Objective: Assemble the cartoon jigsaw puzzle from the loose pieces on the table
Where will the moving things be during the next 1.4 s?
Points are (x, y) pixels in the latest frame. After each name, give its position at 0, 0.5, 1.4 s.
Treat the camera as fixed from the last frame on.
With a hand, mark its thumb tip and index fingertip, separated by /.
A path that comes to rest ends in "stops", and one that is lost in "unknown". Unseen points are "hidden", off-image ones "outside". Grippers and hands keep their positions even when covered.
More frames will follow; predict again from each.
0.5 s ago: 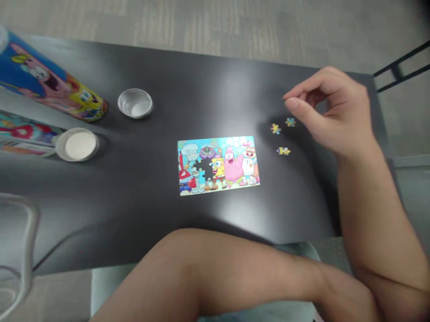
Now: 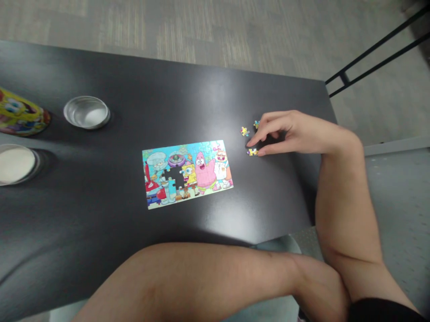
left hand: (316, 286)/(320, 289) (338, 318)/(318, 279) unknown
right hand: (255, 158)/(249, 151) (259, 132)/(263, 119) (254, 141)/(263, 131)

